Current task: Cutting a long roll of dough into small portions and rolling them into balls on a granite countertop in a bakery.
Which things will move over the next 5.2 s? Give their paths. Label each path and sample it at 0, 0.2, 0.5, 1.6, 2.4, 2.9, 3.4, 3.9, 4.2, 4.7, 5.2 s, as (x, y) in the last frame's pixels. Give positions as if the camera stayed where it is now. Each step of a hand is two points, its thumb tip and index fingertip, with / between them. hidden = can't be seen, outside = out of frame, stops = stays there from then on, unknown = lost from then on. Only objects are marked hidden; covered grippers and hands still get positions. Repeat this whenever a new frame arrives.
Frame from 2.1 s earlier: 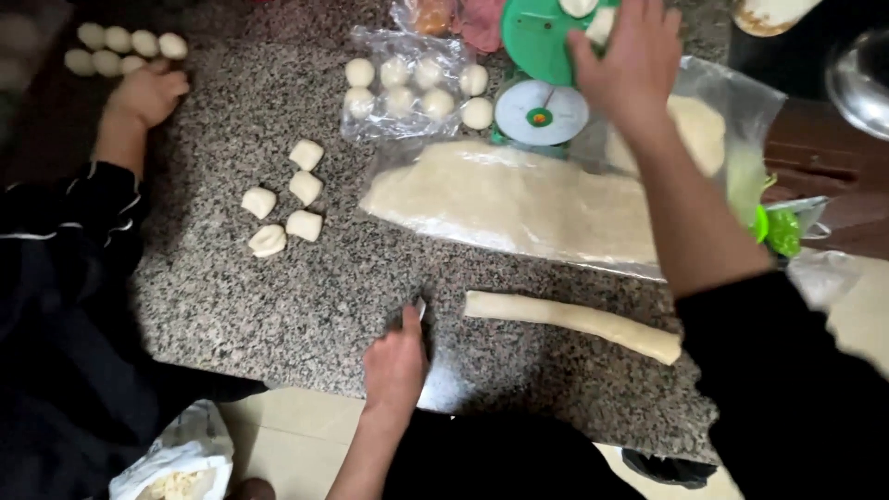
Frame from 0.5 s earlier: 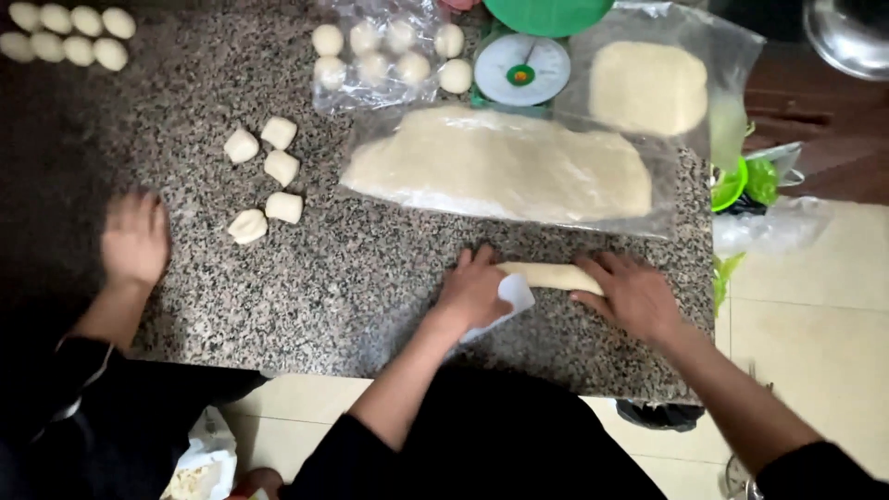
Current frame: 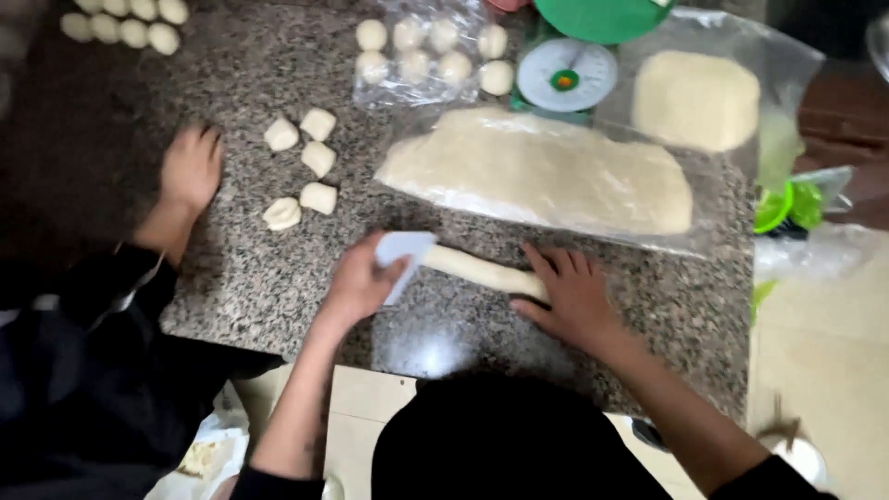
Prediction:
white plastic dough scraper: (403, 258) (398, 246) (400, 237) (415, 275) (415, 271) (403, 269) (466, 255) (483, 227) (446, 302) (435, 277) (465, 270)
long dough roll: (500, 276) (503, 273) (502, 270) (517, 284) (517, 284) (517, 284) (537, 283) (554, 285) (550, 285) (537, 286) (537, 286)
small cut dough piece: hidden hidden hidden (420, 243) outside outside outside outside outside outside (570, 8)
small cut dough piece: hidden hidden hidden hidden hidden hidden hidden (450, 251) (454, 257) (621, 24) (638, 8)
left hand: (403, 266)/(397, 246) (405, 271)/(392, 247) (405, 272)/(400, 245) (407, 310)/(403, 279) (407, 306)/(403, 273) (410, 302)/(398, 275) (461, 292)/(459, 262) (483, 265)/(481, 242) (433, 341)/(437, 310) (420, 314)/(423, 281) (445, 279)/(465, 266)
right hand: (514, 302)/(526, 247) (467, 286)/(471, 239) (444, 269)/(447, 243) (419, 251)/(417, 230) outside (371, 183)/(364, 147) (477, 281)/(481, 265) (475, 283)/(476, 262) (451, 281)/(454, 240) (614, 33)/outside outside/(614, 4)

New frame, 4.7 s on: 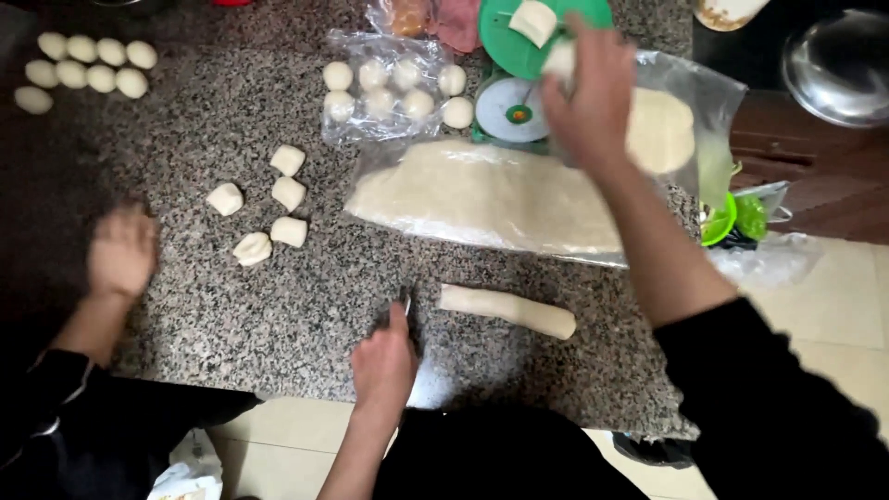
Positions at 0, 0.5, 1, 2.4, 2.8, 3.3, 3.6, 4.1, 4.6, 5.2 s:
white plastic dough scraper: (407, 301) (435, 292) (414, 280) (414, 305) (488, 329) (416, 298) (383, 288) (388, 278) (382, 291) (531, 312)
long dough roll: (507, 307) (507, 307) (507, 307) (475, 296) (510, 305) (466, 302) (449, 294) (450, 294) (460, 302) (451, 300)
small cut dough piece: (532, 21) (514, 50) (460, 229) (237, 162) stops
small cut dough piece: (560, 62) (574, 48) (587, 34) stops
left hand: (394, 340)/(395, 307) (417, 303)/(435, 289) (407, 302)/(415, 286) (422, 321)/(414, 314) (490, 347)/(486, 308) (418, 311)/(417, 283) (390, 318)/(378, 286) (393, 309)/(387, 287) (386, 319)/(373, 296) (529, 351)/(518, 314)
right hand: (555, 70)/(566, 15) (519, 20)/(550, 46) (449, 228)/(446, 212) (468, 307)/(489, 270) (518, 328)/(532, 292) (463, 331)/(477, 285) (429, 309)/(430, 272) (430, 308)/(428, 280) (521, 328)/(526, 306) (532, 322)/(535, 321)

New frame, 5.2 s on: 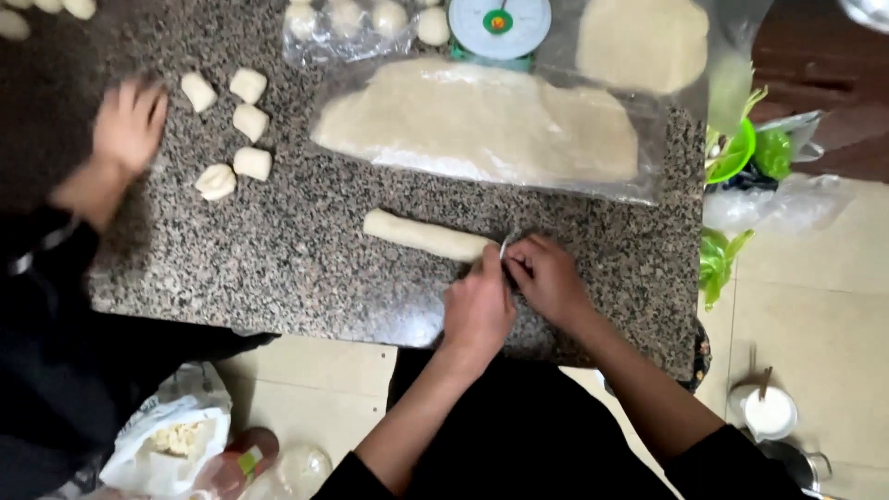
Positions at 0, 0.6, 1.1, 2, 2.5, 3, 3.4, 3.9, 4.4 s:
white plastic dough scraper: (504, 249) (482, 258) (417, 281) (246, 300) (233, 254) stops
long dough roll: (433, 239) (433, 239) (433, 239) (433, 239) (442, 246) (460, 207) (449, 199) stops
clear plastic wrap sheet: (482, 129) (482, 129) (482, 129) (482, 129) (482, 129) (482, 129) (476, 121) (475, 149) (450, 217)
small cut dough piece: outside outside outside (199, 137) stops
left hand: (503, 289)/(493, 252) (481, 268)/(467, 243) (425, 290)/(401, 271) (272, 291)/(240, 273) (387, 254)/(408, 215) (398, 204)/(414, 194) (392, 88)/(414, 50) (372, 168)/(367, 177) (439, 248)/(424, 187)
right hand: (510, 261)/(513, 260) (558, 83)/(556, 76) outside (258, 165)/(271, 135) (449, 266)/(459, 223) (473, 221)/(472, 187) (536, 119)/(549, 71) (551, 185)/(553, 179) (466, 216)/(474, 195)

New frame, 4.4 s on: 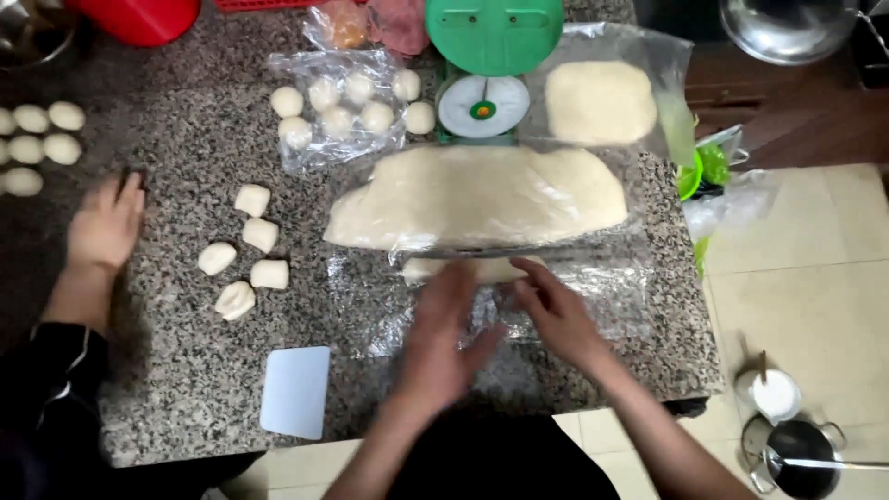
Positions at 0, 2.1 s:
clear plastic wrap sheet: (493, 289) (489, 267)
left hand: (501, 324)/(479, 271) (346, 188)/(333, 165)

